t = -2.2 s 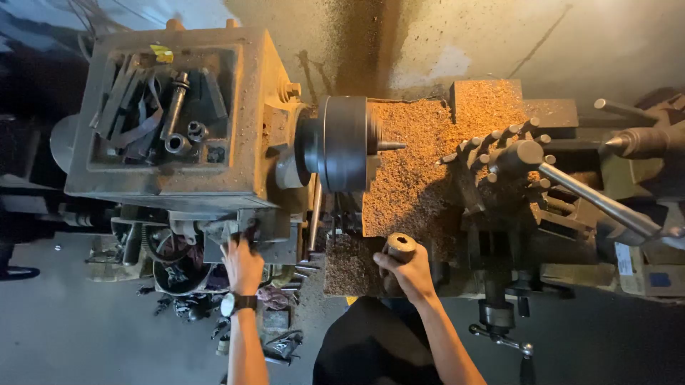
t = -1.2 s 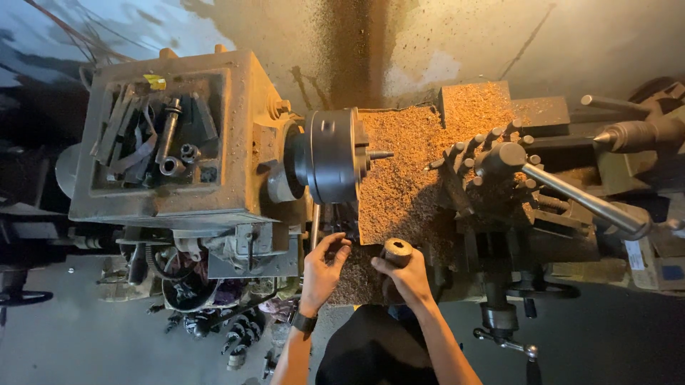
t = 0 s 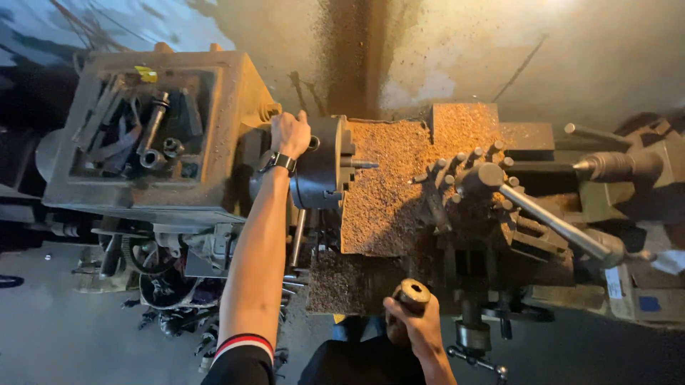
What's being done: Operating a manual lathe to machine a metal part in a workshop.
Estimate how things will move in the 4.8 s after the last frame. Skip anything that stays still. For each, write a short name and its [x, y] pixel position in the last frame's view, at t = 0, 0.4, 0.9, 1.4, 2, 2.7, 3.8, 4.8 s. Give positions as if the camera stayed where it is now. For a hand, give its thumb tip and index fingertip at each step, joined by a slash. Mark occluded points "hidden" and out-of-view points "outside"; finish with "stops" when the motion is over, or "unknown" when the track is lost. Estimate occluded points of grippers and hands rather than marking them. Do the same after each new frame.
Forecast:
short metal cylinder with a bore: [408, 306] [384, 274] [298, 102] [288, 95] [343, 223] [347, 279] [362, 278] [366, 274]
round lathe chuck: [321, 163] [300, 167] [320, 177] [315, 175] [307, 169] stops
left hand: [304, 112]/[297, 128] [290, 183]/[279, 173] [294, 209]/[310, 193] [295, 209]/[316, 192] [318, 236]/[330, 233] [235, 264]/[233, 270] [322, 258]/[320, 241] [327, 230]/[309, 204]
right hand: [387, 301]/[394, 297] [366, 274]/[373, 273] [280, 110]/[286, 102] [277, 108]/[278, 100] [323, 228]/[330, 223] [329, 281]/[335, 277] [344, 280]/[345, 270] [347, 275]/[352, 269]

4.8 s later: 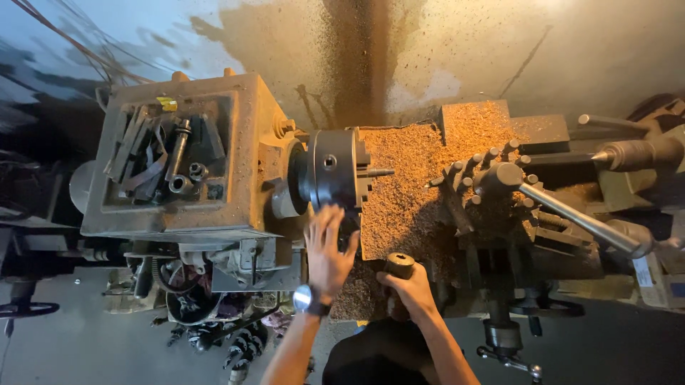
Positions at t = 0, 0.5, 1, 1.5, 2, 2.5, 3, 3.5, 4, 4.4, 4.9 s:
short metal cylinder with a bore: [398, 275] [403, 266] [411, 282] [326, 119] [311, 127] [357, 220] [364, 283] [371, 294] [373, 293] [377, 291] [379, 287]
round lathe chuck: [336, 172] [337, 169] [332, 158] [347, 186] [339, 185] [330, 178] stops
left hand: [358, 233]/[339, 209] [368, 211]/[343, 151] [331, 162]/[331, 154] [320, 214]/[335, 199] [317, 211]/[338, 194] [333, 235]/[348, 228] [258, 271]/[254, 280] [260, 275]/[243, 263] [308, 270]/[302, 256] [329, 272]/[326, 258] [333, 255]/[330, 247]
right hand: [379, 276]/[384, 270] [385, 266]/[389, 259] [394, 279]/[401, 274] [308, 128]/[315, 122] [297, 138]/[299, 130] [336, 228]/[343, 218] [348, 292]/[355, 285] [350, 301]/[358, 295] [353, 300]/[359, 292] [356, 297]/[361, 289] [360, 292]/[364, 285]

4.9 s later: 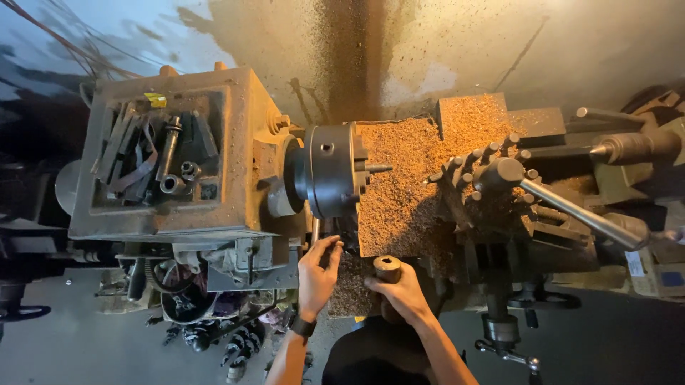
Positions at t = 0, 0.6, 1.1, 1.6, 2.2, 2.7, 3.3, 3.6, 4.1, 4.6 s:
short metal cylinder with a bore: [387, 278] [329, 95] [297, 106] [363, 219] [380, 282] [381, 285] [383, 285] [389, 282] [394, 278] [393, 277]
left hand: [340, 246]/[337, 238] [316, 210]/[327, 194] [315, 209]/[333, 190] [346, 240]/[358, 238] [256, 262]/[252, 268] [255, 251]/[253, 267] [253, 273]/[241, 259] [295, 264]/[288, 249] [361, 264]/[359, 245] [358, 263]/[357, 248]
right hand: [368, 283]/[371, 277] [308, 104]/[315, 96] [287, 118]/[286, 104] [342, 232]/[348, 225] [360, 288]/[366, 283] [361, 290]/[367, 286] [365, 290]/[370, 284] [369, 286]/[374, 281] [376, 280]/[376, 269] [375, 279]/[374, 268]

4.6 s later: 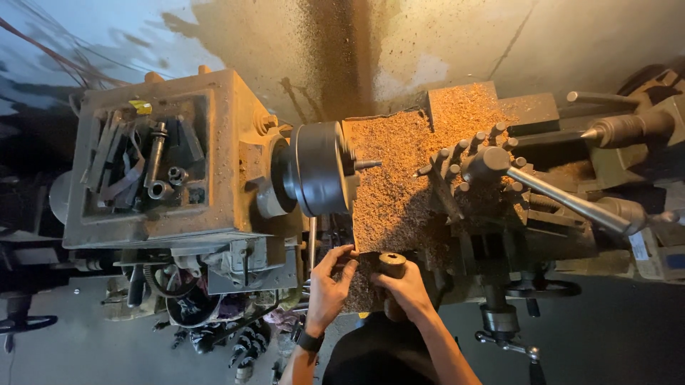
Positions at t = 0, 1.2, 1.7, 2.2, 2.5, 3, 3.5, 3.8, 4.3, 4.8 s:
short metal cylinder with a bore: [392, 275] [375, 189] [374, 191] [379, 237] [375, 255] [379, 263] [381, 265] [387, 265] [385, 258] [376, 190]
left hand: [355, 262]/[354, 247] [344, 206]/[323, 167] [344, 207]/[323, 167] [302, 244]/[293, 237] [252, 274]/[245, 281] [258, 278]/[239, 264] [330, 267]/[322, 249] [349, 266]/[343, 247] [343, 259]/[338, 245] [345, 205]/[324, 162]
right hand: [374, 278]/[373, 267] [376, 182]/[370, 184] [376, 179]/[371, 180] [380, 238]/[373, 234] [372, 260]/[368, 242] [377, 267]/[376, 248] [377, 272]/[378, 252] [380, 273]/[382, 252] [378, 265]/[380, 245] [373, 193]/[371, 188]

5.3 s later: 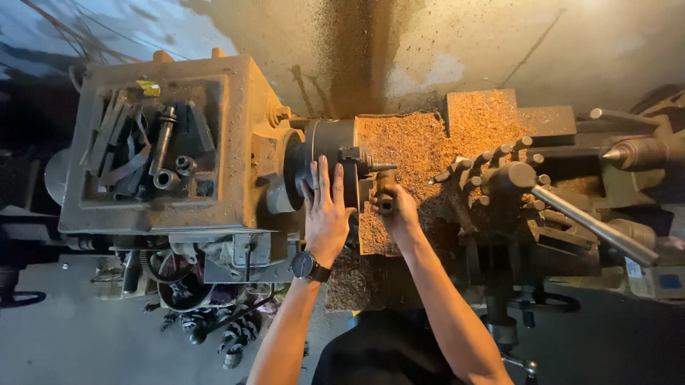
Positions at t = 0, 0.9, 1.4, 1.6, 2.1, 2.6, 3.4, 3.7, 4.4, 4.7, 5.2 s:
short metal cylinder with a bore: [385, 192] [399, 274] [378, 285] [382, 285] [382, 284] [470, 332] hidden hidden hidden hidden hidden
round lathe chuck: [334, 164] [316, 166] stops
long-handled chuck key: hidden hidden hidden hidden hidden hidden hidden [331, 239] [275, 280] [252, 194] [326, 159]
shiny steel pipe: [310, 237] [310, 237] [310, 237] [310, 237] [310, 237] [310, 237] [310, 237] [310, 237] [310, 237] [310, 237] [302, 252]
small black switch lever: [247, 262] [257, 252] [250, 259] [249, 255] [237, 258] stops
left hand: [354, 209]/[337, 164] [269, 255]/[245, 253] [257, 258]/[253, 268] [261, 255]/[240, 262] [281, 266]/[267, 250] [412, 291]/[409, 270] [354, 292]/[352, 285] [335, 236]/[331, 241] [287, 292]/[281, 297] [267, 218]/[258, 214] [311, 182]/[291, 187]
right hand: [387, 186]/[382, 182] [393, 288]/[388, 269] [370, 300]/[371, 271] [374, 299]/[375, 270] [375, 298]/[377, 271] [465, 349]/[464, 321] [514, 290]/[526, 269] [388, 351]/[385, 311] [355, 324]/[352, 288] [371, 319]/[371, 290] [385, 309]/[385, 281]

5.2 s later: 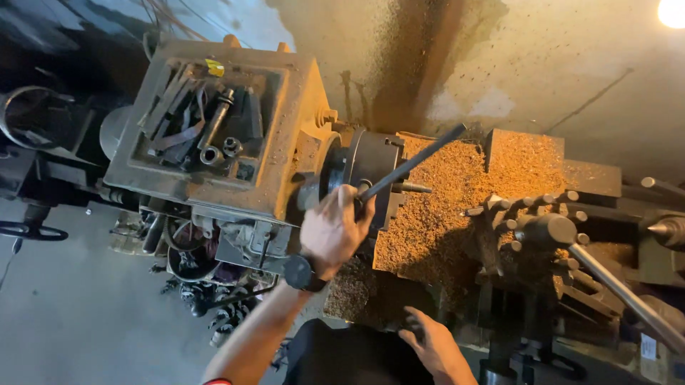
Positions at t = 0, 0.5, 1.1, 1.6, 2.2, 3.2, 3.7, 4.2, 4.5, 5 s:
long-handled chuck key: [391, 178] [390, 100] [404, 97] [398, 98] [392, 110] [378, 139] [408, 137] [417, 134] [428, 133] [415, 124]
shiny steel pipe: [324, 252] [314, 262] [381, 327] [640, 205] [569, 81] [546, 89] [666, 112] [430, 199] [328, 237] [329, 244]
left hand: [371, 197]/[350, 197] [368, 118]/[349, 102] [400, 126]/[367, 117] [394, 134]/[359, 95] [397, 145]/[349, 105] [410, 133]/[368, 112] [404, 148]/[366, 127] [387, 143]/[365, 129] [392, 145]/[367, 130] [394, 147]/[372, 134]
right hand: [403, 333]/[407, 305] [306, 274]/[308, 275] [415, 319]/[420, 326] outside [634, 80]/[646, 87] [593, 286]/[603, 287] outside unknown

